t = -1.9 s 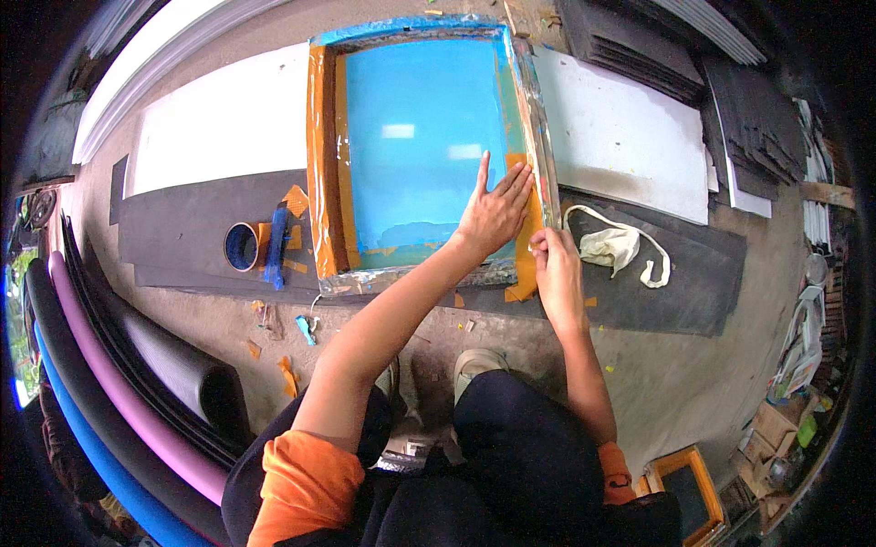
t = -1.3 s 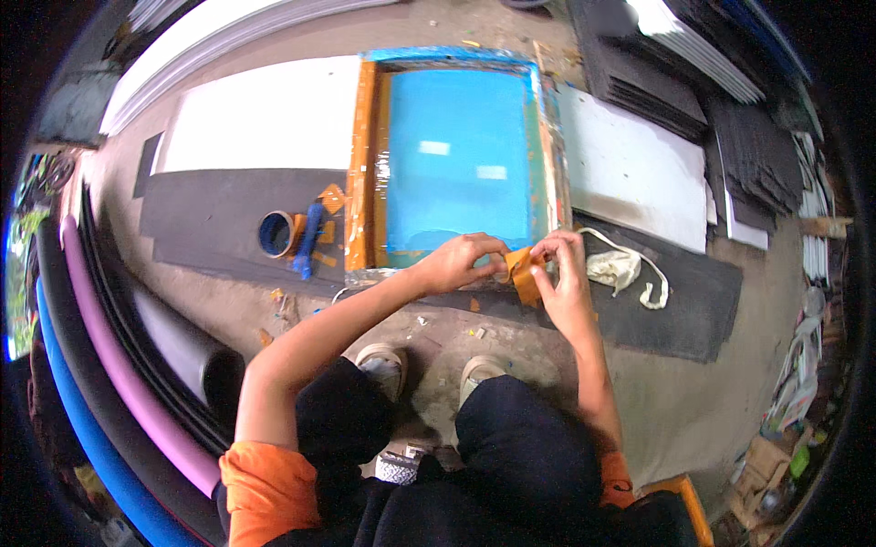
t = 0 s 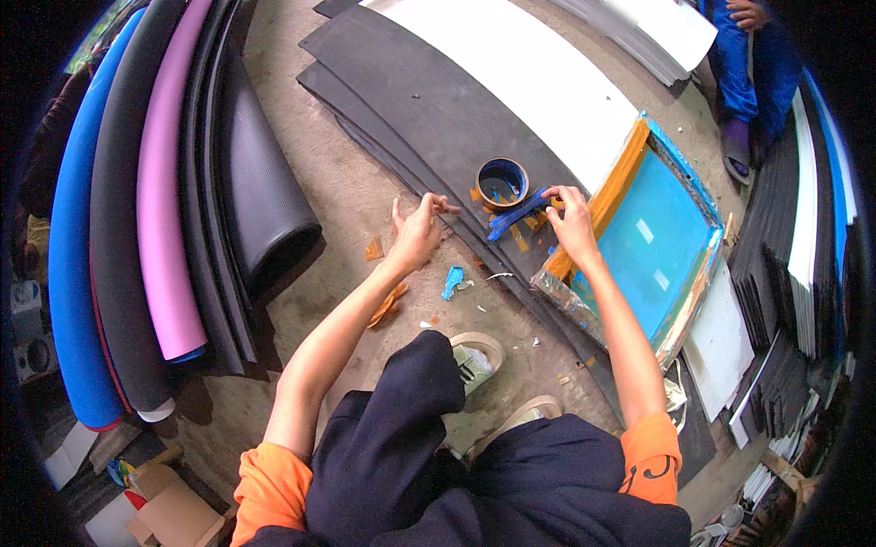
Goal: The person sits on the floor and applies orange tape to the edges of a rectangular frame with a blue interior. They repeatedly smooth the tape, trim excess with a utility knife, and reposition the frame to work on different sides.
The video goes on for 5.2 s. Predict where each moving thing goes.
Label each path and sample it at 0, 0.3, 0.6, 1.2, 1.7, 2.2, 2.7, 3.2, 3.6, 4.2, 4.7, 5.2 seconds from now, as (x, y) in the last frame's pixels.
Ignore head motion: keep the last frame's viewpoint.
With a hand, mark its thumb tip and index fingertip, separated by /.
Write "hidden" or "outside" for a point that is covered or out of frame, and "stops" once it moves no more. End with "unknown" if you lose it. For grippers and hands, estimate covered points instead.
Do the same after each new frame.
roll of orange tape: (502, 185) (502, 185) (502, 185) (502, 185) (501, 181) (531, 239) (502, 242) (507, 246) (506, 252) (508, 257) (491, 237) (492, 245)
blue utility knife: (519, 213) (519, 213) (519, 213) (519, 213) (519, 213) (519, 213) (519, 213) (519, 213) (519, 213) (519, 213) (517, 211) (598, 189)
long strip of orange tape: hidden hidden hidden hidden hidden (640, 304) (632, 355) (633, 356) (617, 345) (623, 344) (581, 300) (593, 317)
left hand: (444, 225)/(440, 204) (476, 214)/(470, 205) (521, 272)/(538, 251) (487, 249)/(498, 236) (484, 199)/(481, 189) (543, 245)/(520, 222) (520, 248)/(496, 234) (524, 252)/(503, 238) (527, 252)/(502, 239) (535, 261)/(512, 243) (508, 243)/(501, 218) (511, 233)/(496, 233)
right hand: (550, 209)/(548, 196) (616, 244)/(614, 229) (584, 283)/(575, 261) (580, 257)/(575, 245) (537, 188)/(541, 182) (675, 333)/(674, 329) (639, 377)/(661, 380) (637, 372)/(658, 377) (641, 378)/(664, 382) (560, 326)/(567, 291) (537, 217)/(534, 200) (601, 197)/(603, 188)

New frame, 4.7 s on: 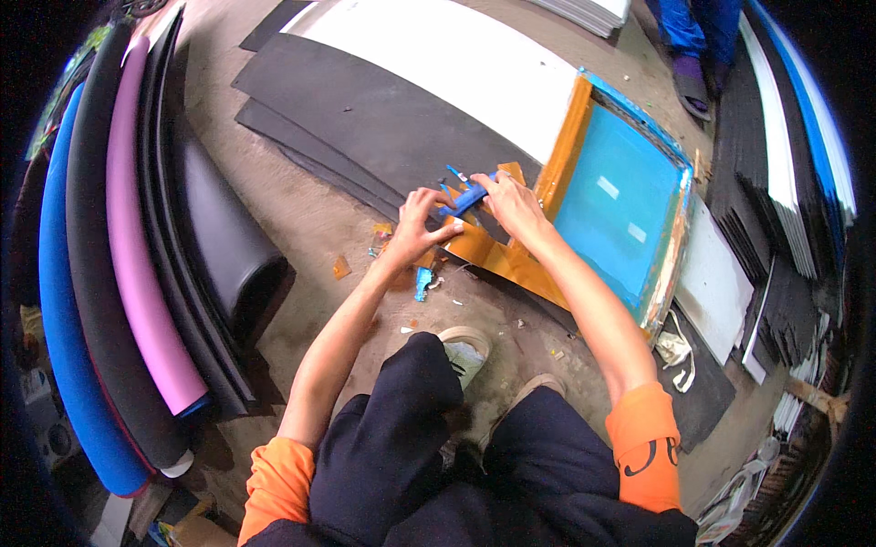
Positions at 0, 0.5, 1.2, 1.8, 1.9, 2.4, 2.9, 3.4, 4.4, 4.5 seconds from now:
roll of orange tape: (445, 231) (448, 239) (460, 233) (439, 235) (424, 212) (442, 179) stops
blue utility knife: (469, 198) (542, 157) (512, 306) (550, 310) (544, 280) (483, 190) stops
long strip of orange tape: (537, 278) (552, 293) (598, 319) (598, 319) (598, 319) (598, 319) (625, 324) (633, 327) (631, 309) (627, 303)
left hand: (465, 233)/(454, 210) (464, 222)/(451, 226) (478, 221)/(448, 222) (447, 202)/(436, 216) (423, 188)/(412, 199) (458, 204)/(456, 180) (521, 260)/(523, 250) (518, 258)/(517, 248) (517, 247)/(516, 241) (516, 249)/(514, 243)
right hand: (492, 200)/(485, 184) (548, 165)/(549, 155) (516, 280)/(521, 294) (545, 285)/(549, 297) (534, 258)/(544, 265) (538, 227)/(535, 208) (646, 336)/(648, 327) (641, 339)/(647, 336) (648, 325)/(652, 322) (646, 327)/(650, 326)

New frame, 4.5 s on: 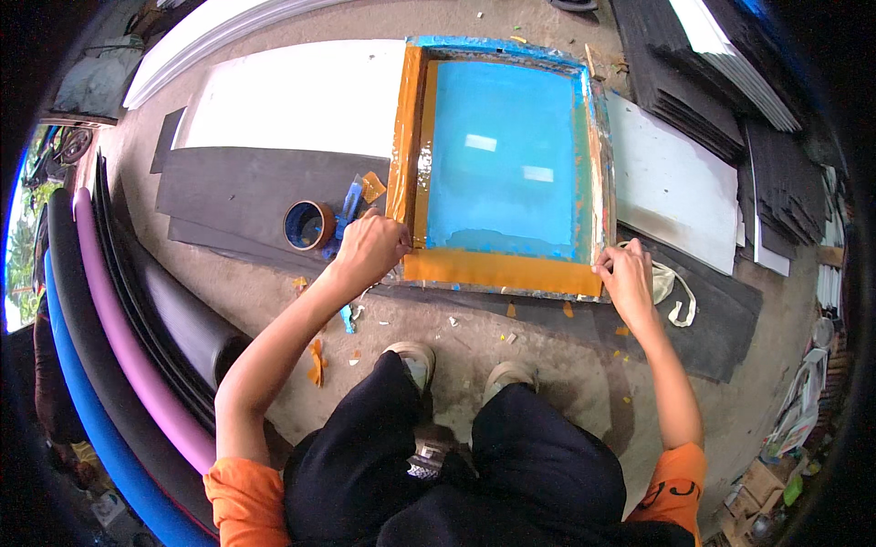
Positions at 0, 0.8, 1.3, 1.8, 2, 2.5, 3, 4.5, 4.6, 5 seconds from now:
long strip of orange tape: (502, 269) (504, 255) (506, 254) (505, 256) (506, 256) (508, 254) (520, 261) (518, 266) (519, 264) (516, 258)
left hand: (404, 249)/(402, 244) (405, 243)/(407, 234) (406, 239)/(408, 235) (410, 242)/(411, 234) (412, 241)/(412, 233) (410, 230)/(408, 211) (531, 265)/(567, 261) (548, 260)/(580, 271) (552, 261)/(585, 266) (459, 220)/(481, 188)
right hand: (600, 269)/(605, 267) (591, 257)/(598, 252) (590, 253)/(595, 249) (591, 255)/(593, 248) (591, 253)/(594, 248) (587, 250)/(592, 230) (597, 228)/(610, 203) (594, 230)/(609, 206) (594, 230)/(608, 206) (587, 239)/(593, 213)

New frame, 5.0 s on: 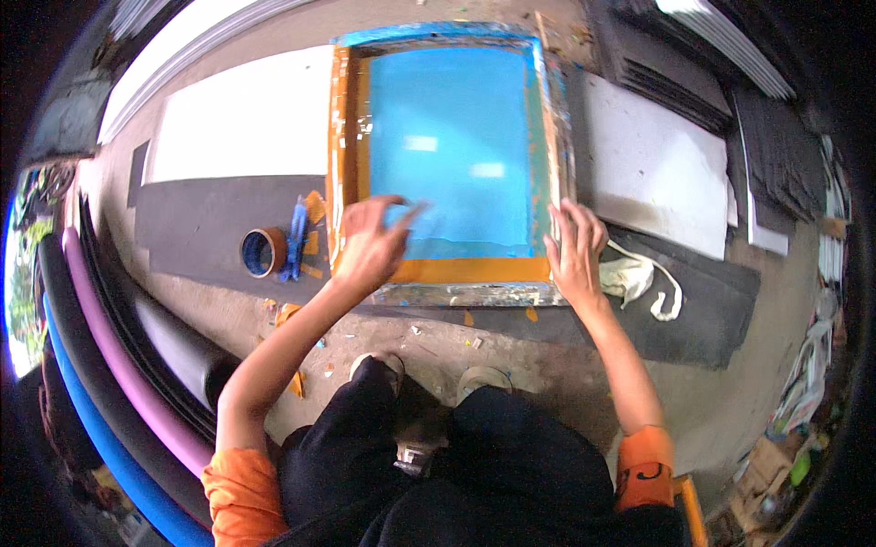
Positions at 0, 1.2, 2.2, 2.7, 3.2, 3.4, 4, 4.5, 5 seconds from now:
wooden screen frame with blue mesh: (449, 161) (438, 158) (436, 159) (432, 161) stops
long strip of orange tape: (465, 271) (447, 274) (437, 271) (451, 270) (459, 269) (457, 271) (447, 272) (422, 271) (439, 275)
left hand: (403, 236)/(418, 201) (351, 246)/(338, 224) stops
right hand: (547, 240)/(550, 212) (412, 275)/(396, 275) (407, 257)/(385, 240) (387, 273)/(387, 263) (381, 262)/(383, 254) (380, 257)/(382, 250) (377, 267)/(378, 262) (405, 237)/(378, 233) (406, 266)/(388, 261)

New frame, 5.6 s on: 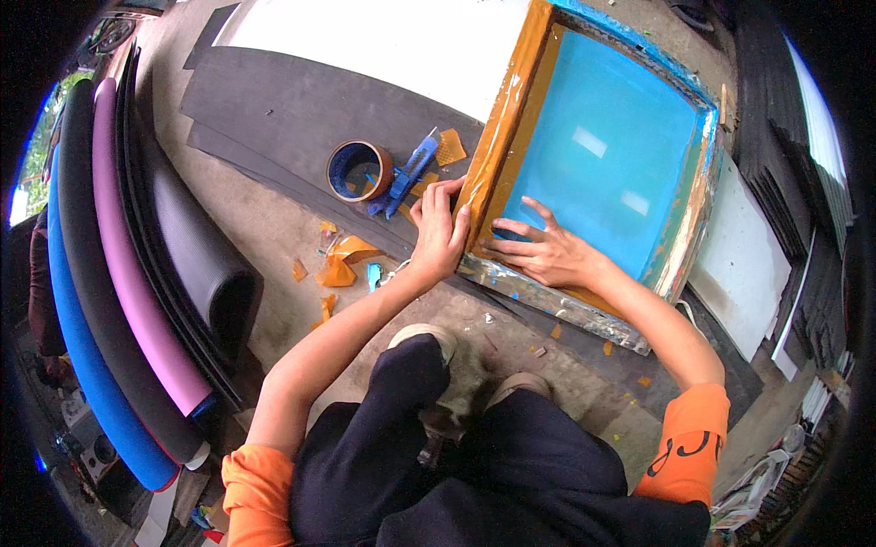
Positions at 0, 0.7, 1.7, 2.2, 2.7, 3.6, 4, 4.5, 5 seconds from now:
wooden screen frame with blue mesh: (595, 167) (595, 167) (600, 178) (603, 177) (613, 179) stops
roll of orange tape: (359, 171) (359, 171) (359, 171) (359, 171) (359, 171) (446, 374) outside outside outside
long strip of orange tape: (558, 284) (560, 284) (567, 280) (560, 276) (569, 268) stops
left hand: (467, 210)/(461, 181) (467, 209)/(462, 181) (490, 294)/(488, 254) (490, 291)/(486, 252) (367, 219)/(356, 216) (316, 375)/(374, 276) unknown
right hand: (522, 266)/(499, 260) (524, 261)/(497, 252) (564, 328)/(587, 302) (587, 336)/(618, 292) (533, 209)/(544, 210) (484, 436)/(530, 374) unknown

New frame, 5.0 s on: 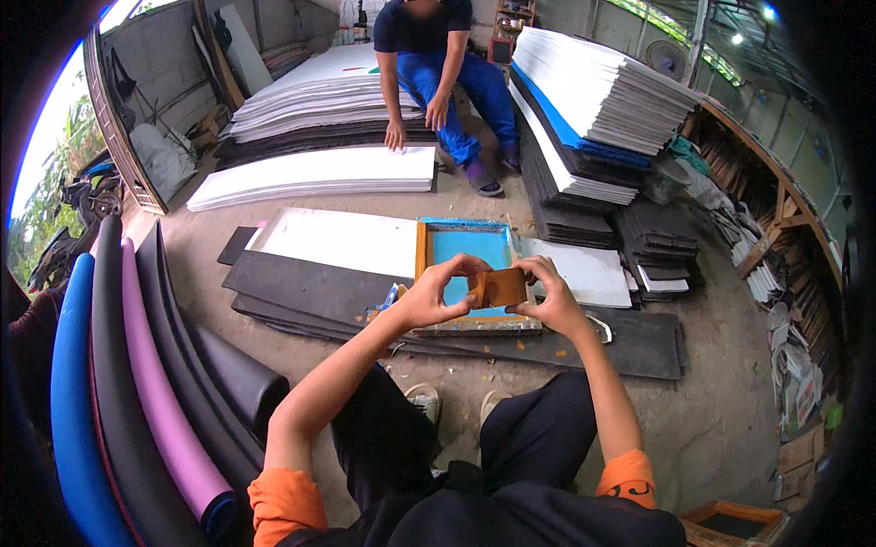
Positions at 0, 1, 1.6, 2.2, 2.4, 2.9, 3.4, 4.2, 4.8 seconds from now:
roll of orange tape: (498, 287) (491, 294) (432, 318) (383, 310) (375, 314) (379, 318) (382, 325) (391, 334) (411, 354)
left hand: (477, 303)/(487, 270) (491, 297)/(481, 285) (439, 298)/(429, 306) (396, 303)/(388, 311) (391, 306)/(379, 313) (392, 311)/(379, 317) (398, 318)/(383, 319) (404, 323)/(389, 323) (397, 313)/(384, 305)
right hand: (510, 311)/(514, 266) (513, 270)/(516, 269) (553, 284)/(554, 286) (546, 319)/(548, 320) (535, 331)/(539, 330) (536, 332)/(554, 320) (537, 330)/(552, 320) (449, 347)/(434, 323) (422, 308)/(423, 309)

